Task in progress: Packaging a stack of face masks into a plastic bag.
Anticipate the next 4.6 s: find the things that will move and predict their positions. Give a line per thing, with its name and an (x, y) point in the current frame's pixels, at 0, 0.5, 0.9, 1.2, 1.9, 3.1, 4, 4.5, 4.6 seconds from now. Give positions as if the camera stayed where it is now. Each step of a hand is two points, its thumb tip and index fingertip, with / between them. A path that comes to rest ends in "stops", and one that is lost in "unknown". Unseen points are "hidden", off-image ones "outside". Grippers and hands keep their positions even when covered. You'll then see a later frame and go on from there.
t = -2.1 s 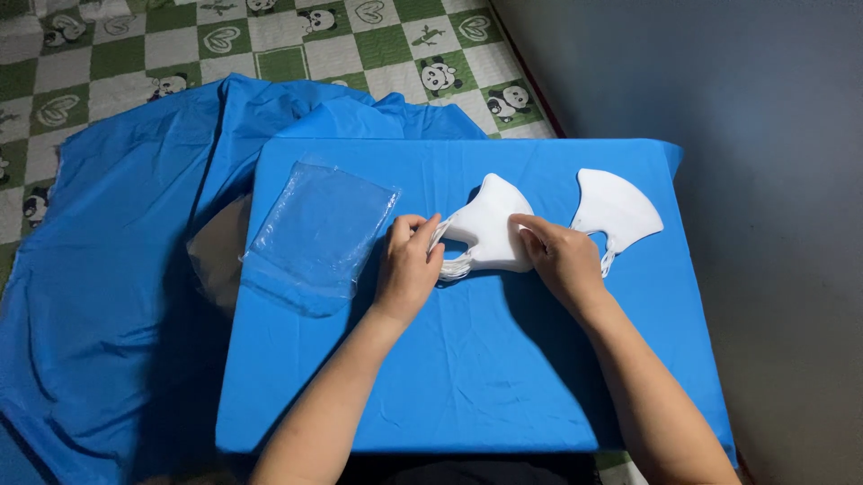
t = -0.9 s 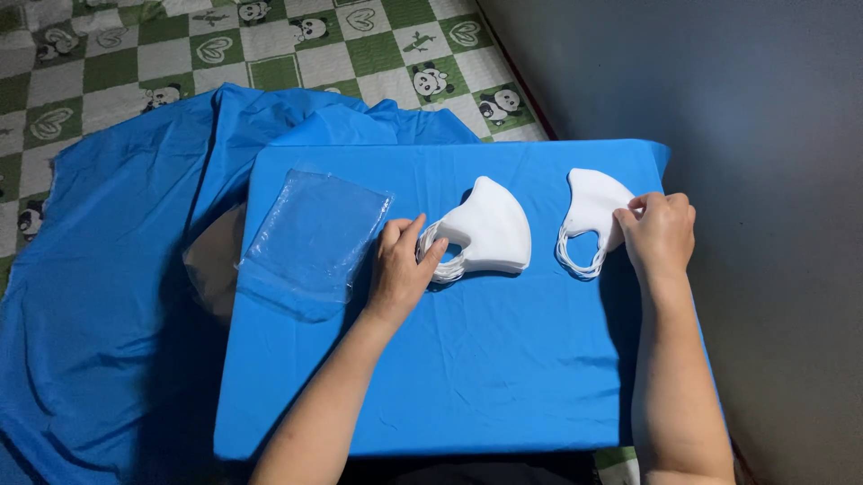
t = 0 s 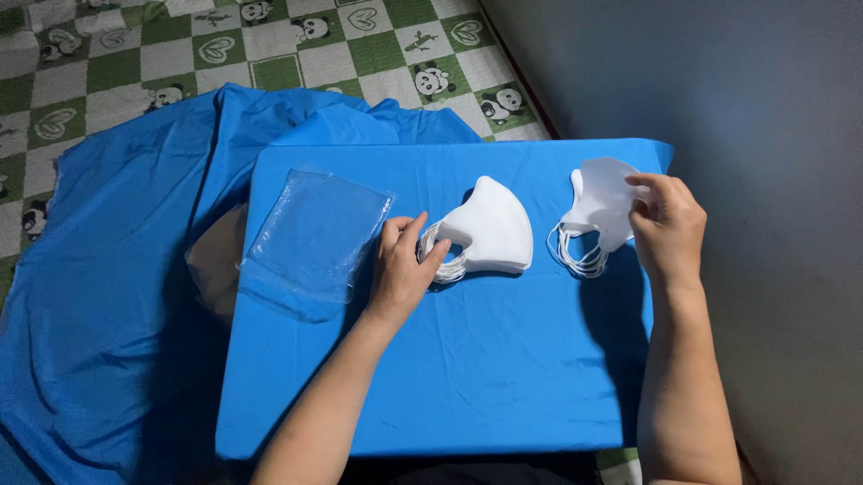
white face mask: (605, 205) (525, 222) (498, 211) (490, 214) (489, 221) hidden hidden hidden hidden
left hand: (448, 244)/(424, 214) (488, 292)/(472, 207) (435, 229)/(430, 195) (437, 230)/(431, 201) (433, 248)/(438, 214) (442, 234)/(433, 212) stops
right hand: (638, 206)/(630, 180) (572, 221)/(566, 203) (545, 218)/(532, 198) (535, 225)/(518, 206) (537, 237)/(517, 211) (603, 213)/(612, 185) (614, 214)/(636, 207) (621, 213)/(649, 181) (622, 214)/(642, 188)

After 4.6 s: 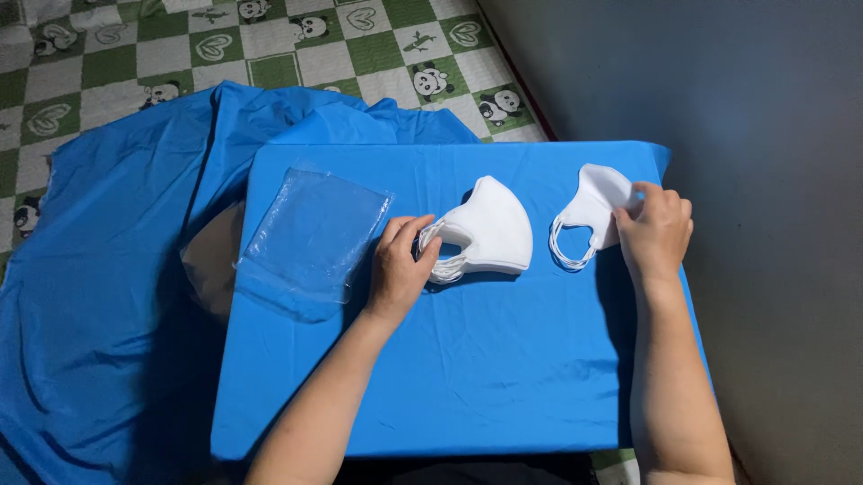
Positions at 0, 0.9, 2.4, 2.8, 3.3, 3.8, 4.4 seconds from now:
white face mask: (601, 205) (502, 212) hidden hidden hidden hidden hidden
white face mask: hidden (611, 203) (598, 207) (602, 207) (517, 232) (498, 213) hidden
left hand: (439, 240)/(432, 215) (440, 236)/(429, 200) (442, 240)/(440, 212) (443, 243)/(444, 217) (469, 260)/(465, 218) (427, 230)/(426, 206) (440, 239)/(425, 208)
right hand: (619, 214)/(639, 189) (540, 221)/(542, 197) (620, 219)/(647, 196) (633, 210)/(637, 202) (540, 229)/(546, 213) (528, 222)/(533, 203) (518, 225)/(539, 195)

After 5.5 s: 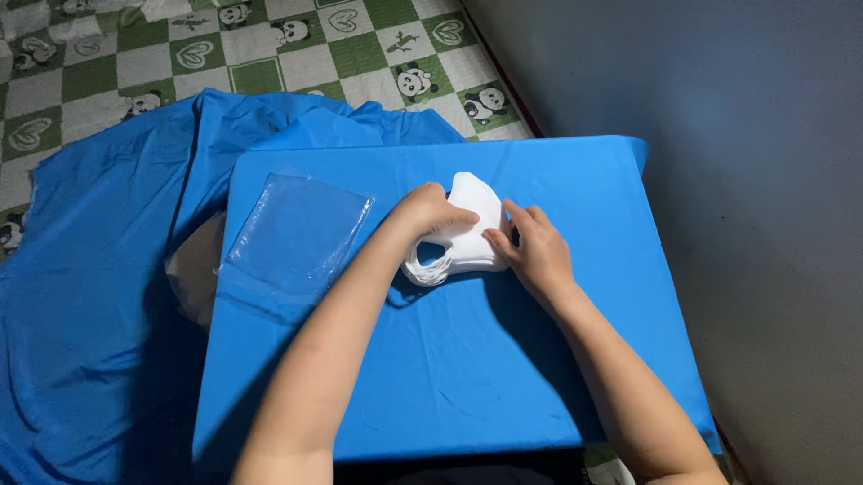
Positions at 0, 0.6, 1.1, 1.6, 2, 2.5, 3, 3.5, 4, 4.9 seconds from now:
stack of white face masks: (471, 233) (463, 231) (451, 227) (461, 227) (473, 231) (477, 237) (480, 237) (478, 233) stops
left hand: (478, 224)/(445, 206) (460, 258)/(447, 223) (465, 265)/(447, 215) (465, 265)/(453, 220) (464, 260)/(455, 235) (463, 259)/(459, 229) (467, 273)/(455, 237) (461, 265)/(456, 238) (473, 272)/(452, 236) (469, 264)/(442, 227)
right hand: (487, 231)/(506, 204) (479, 263)/(478, 196) (476, 262)/(485, 201) (479, 259)/(491, 202) (481, 267)/(493, 205) (479, 274)/(476, 210) (487, 268)/(499, 206) (481, 271)/(486, 212) (477, 274)/(501, 203) (492, 273)/(501, 203)

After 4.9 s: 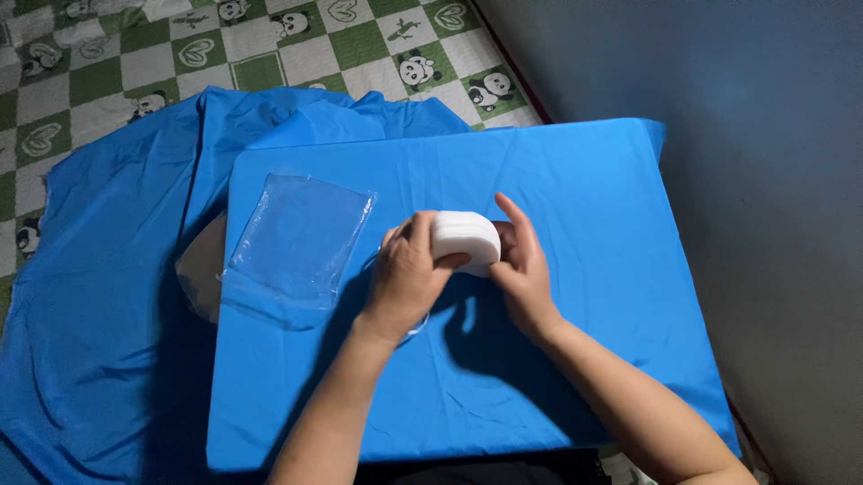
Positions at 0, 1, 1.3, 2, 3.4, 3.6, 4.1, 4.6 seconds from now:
stack of white face masks: (461, 240) (467, 250) (451, 270) (450, 279) (445, 281) (450, 279) (456, 271) (448, 266)
clear plastic bag: (299, 247) (299, 247) (299, 247) (309, 239) (428, 193) stops
left hand: (470, 261)/(439, 225) (411, 288)/(414, 251) (407, 319)/(399, 283) (280, 274)/(289, 229) (420, 217)/(409, 197) (431, 230)/(413, 194) (432, 249)/(407, 225) (409, 261)/(417, 248)
right hand: (493, 270)/(500, 197) (485, 236)/(484, 208) (466, 258)/(469, 214) (463, 265)/(462, 225) (462, 272)/(452, 221) (459, 270)/(455, 233) (476, 258)/(463, 227) (468, 256)/(463, 230)

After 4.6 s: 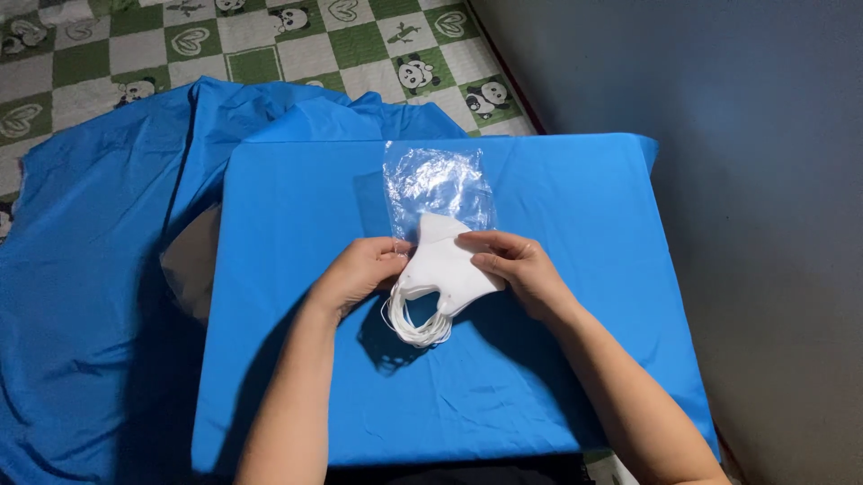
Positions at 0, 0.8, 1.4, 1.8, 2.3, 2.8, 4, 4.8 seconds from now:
stack of white face masks: (449, 267) (431, 258) (426, 244) (426, 234) (424, 221) (424, 174) (431, 180) (433, 182)
clear plastic bag: (438, 195) (428, 197) (425, 195) (423, 192) (421, 191) (422, 186) (428, 201) (430, 200)
left hand: (411, 260)/(418, 248) (425, 251)/(420, 251) (399, 233)/(403, 245) (383, 239)/(390, 238) (399, 250)/(402, 227) (416, 259)/(380, 207) (402, 232)/(394, 225) (423, 235)/(423, 199)
right hand: (469, 258)/(465, 232) (471, 285)/(434, 235) (455, 239)/(422, 218) (457, 229)/(412, 212) (447, 222)/(402, 204) (435, 197)/(403, 163) (440, 245)/(444, 201) (446, 246)/(445, 203)

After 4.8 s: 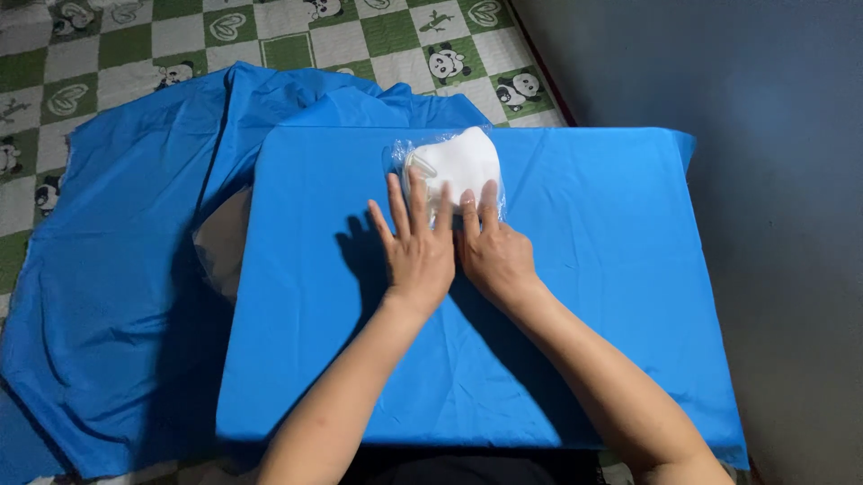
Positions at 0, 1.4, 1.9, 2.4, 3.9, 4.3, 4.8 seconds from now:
stack of white face masks: (457, 168) (464, 174) (464, 178) (463, 180) (430, 222) (374, 266) (177, 260)
clear plastic bag: (453, 187) (459, 192) (459, 195) (458, 195) (430, 231) (376, 274) (177, 260)
left hand: (445, 221)/(447, 185) (430, 216)/(425, 187) (429, 207)/(427, 208) (451, 271)/(428, 230) (414, 258)/(417, 228) (344, 314)/(357, 274) (187, 298)/(172, 269)
right hand: (466, 235)/(468, 191) (451, 245)/(438, 221) (466, 278)/(456, 247) (508, 247)/(502, 241) (475, 237)/(496, 186) (442, 254)/(431, 214) (480, 249)/(471, 225)

